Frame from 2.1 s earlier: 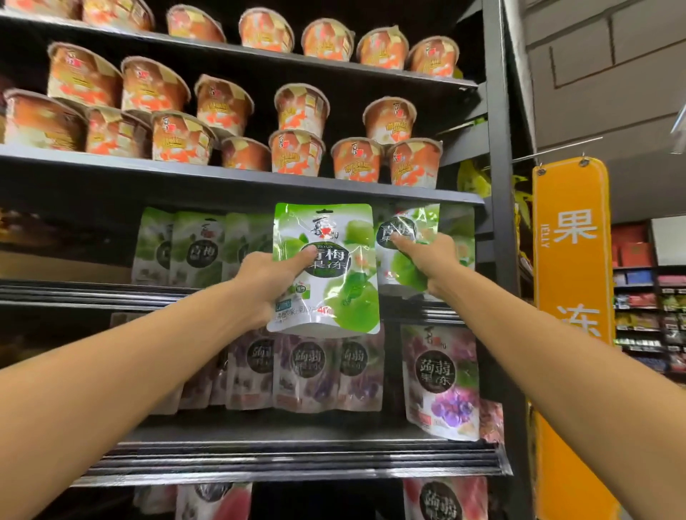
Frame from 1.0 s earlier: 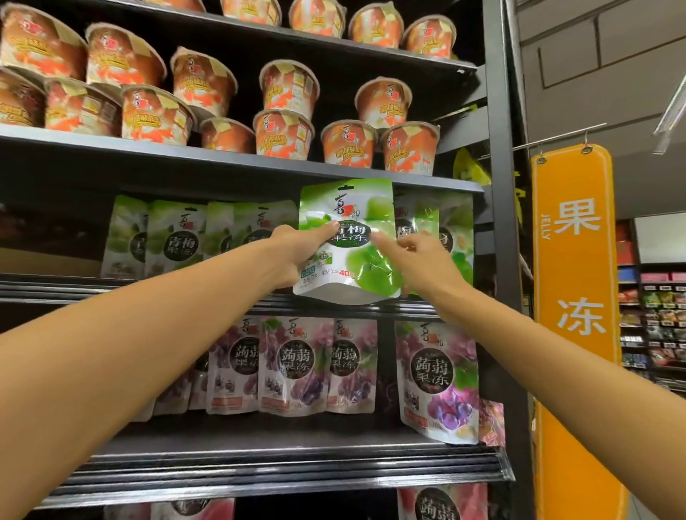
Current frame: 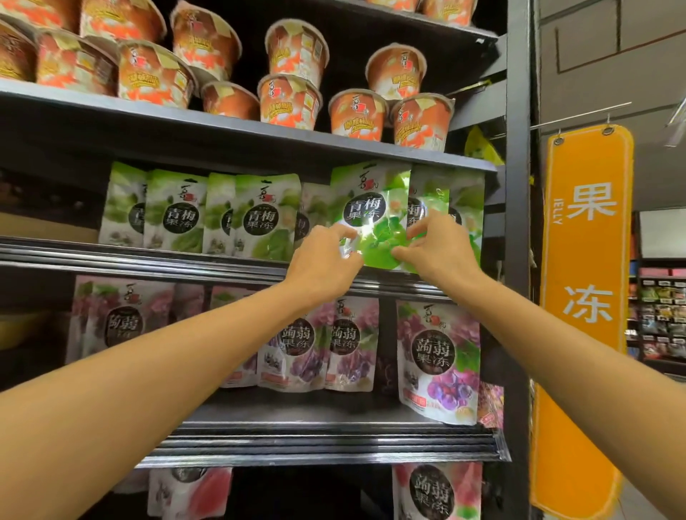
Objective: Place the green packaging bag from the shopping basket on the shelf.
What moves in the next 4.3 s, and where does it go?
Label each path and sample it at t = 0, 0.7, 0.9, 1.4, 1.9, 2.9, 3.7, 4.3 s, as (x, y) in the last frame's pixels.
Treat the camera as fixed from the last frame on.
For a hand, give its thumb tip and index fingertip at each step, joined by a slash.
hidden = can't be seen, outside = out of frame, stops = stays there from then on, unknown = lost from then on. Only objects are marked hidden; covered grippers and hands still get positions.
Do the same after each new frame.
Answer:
green plum jelly pouch: (369, 214) (364, 213) (360, 202) stops
left hand: (359, 251)/(361, 234) (359, 255)/(359, 239) (359, 256)/(359, 240) (339, 302)/(348, 282) outside/(204, 514) unknown
right hand: (389, 246)/(406, 233) (386, 251)/(406, 241) (392, 252)/(406, 246) (379, 282)/(383, 278) outside unknown

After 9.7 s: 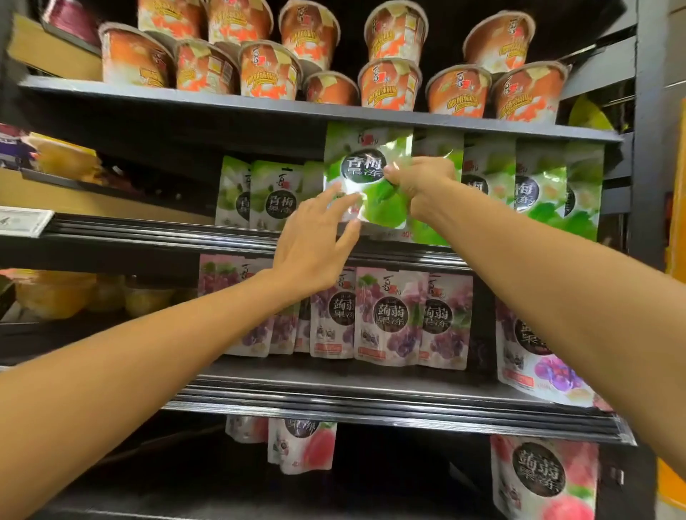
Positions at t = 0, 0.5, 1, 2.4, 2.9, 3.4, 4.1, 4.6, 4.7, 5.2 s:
green plum jelly pouch: hidden hidden hidden hidden hidden hidden outside outside outside (96, 343)
green plum jelly pouch: hidden hidden hidden hidden hidden hidden outside outside outside (108, 336)
left hand: (356, 214)/(357, 190) (356, 233)/(355, 218) (363, 242)/(364, 226) outside unknown
right hand: (381, 168)/(394, 171) (407, 205)/(414, 204) (411, 213)/(411, 212) outside unknown

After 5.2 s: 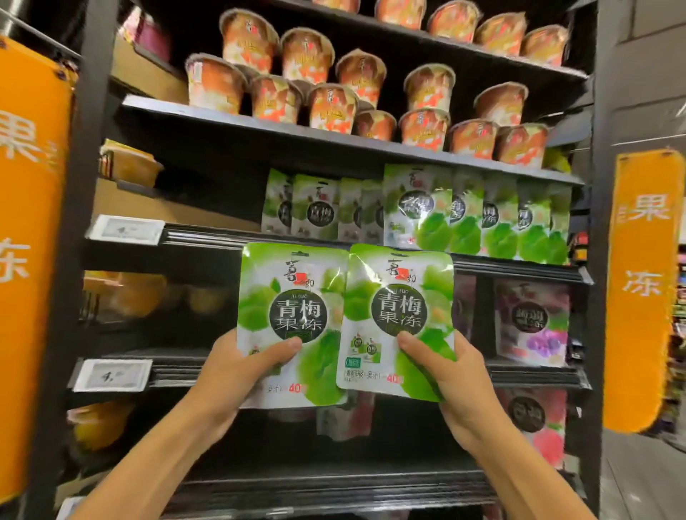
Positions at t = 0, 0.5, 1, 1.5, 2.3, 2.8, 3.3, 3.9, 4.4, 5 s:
green plum jelly pouch: (397, 322) (419, 227) (401, 198) (397, 201) (403, 191) (403, 191) (403, 191) (403, 191) (403, 191) hidden
green plum jelly pouch: (292, 325) (318, 266) (323, 256) (321, 262) (341, 249) (353, 213) (339, 194) (343, 195) (344, 196) hidden
left hand: (299, 346)/(296, 325) (318, 279)/(318, 273) (323, 266)/(320, 262) (321, 270)/(315, 267) (343, 257)/(335, 252) (326, 197)/(315, 209) (341, 237)/(345, 216) (339, 250)/(340, 225) (348, 264)/(346, 233) (322, 471)/(331, 468)
right hand: (401, 344)/(402, 326) (409, 238)/(419, 234) (383, 197)/(408, 200) (384, 223)/(407, 221) (395, 219)/(409, 213) (362, 208)/(365, 215) (349, 198)/(353, 199) (364, 222)/(370, 222) (379, 225)/(380, 217) (396, 447)/(391, 442)

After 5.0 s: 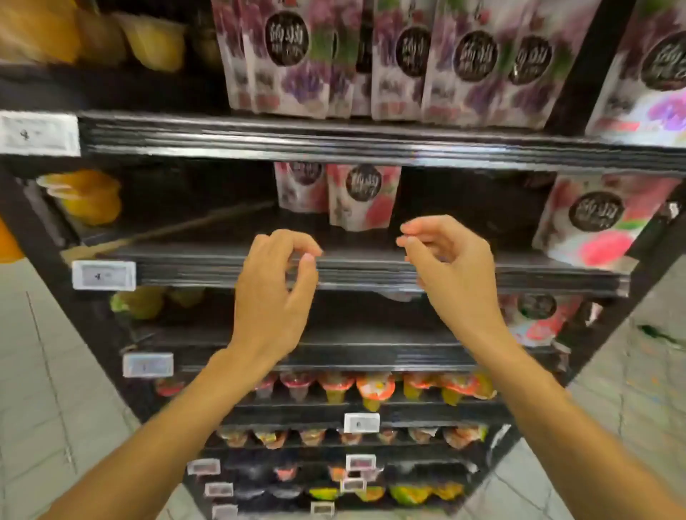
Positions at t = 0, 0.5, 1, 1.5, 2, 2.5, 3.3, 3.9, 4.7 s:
green plum jelly pouch: hidden outside outside outside outside outside outside outside (336, 287)
green plum jelly pouch: hidden outside outside outside outside outside outside outside (237, 287)
left hand: (307, 255)/(319, 253) outside outside outside outside outside outside outside (229, 338)/(239, 310)
right hand: (406, 236)/(400, 230) outside outside outside outside outside outside outside (367, 305)/(373, 269)

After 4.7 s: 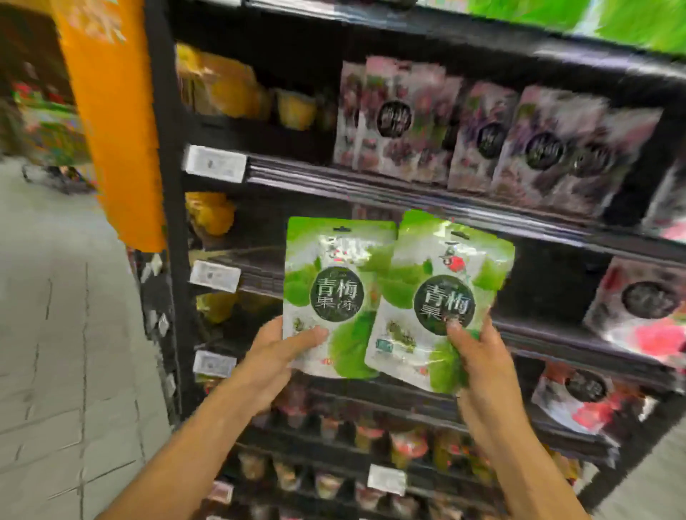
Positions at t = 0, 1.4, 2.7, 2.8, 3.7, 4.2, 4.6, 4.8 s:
green plum jelly pouch: (439, 302) outside outside outside stops
green plum jelly pouch: (337, 297) outside outside outside outside outside stops
left hand: (325, 336)/(331, 316) outside outside outside outside (342, 2)/outside (338, 17)/outside (345, 51)/(364, 51)
right hand: (446, 328)/(448, 303) outside outside outside outside outside outside (404, 12)/outside

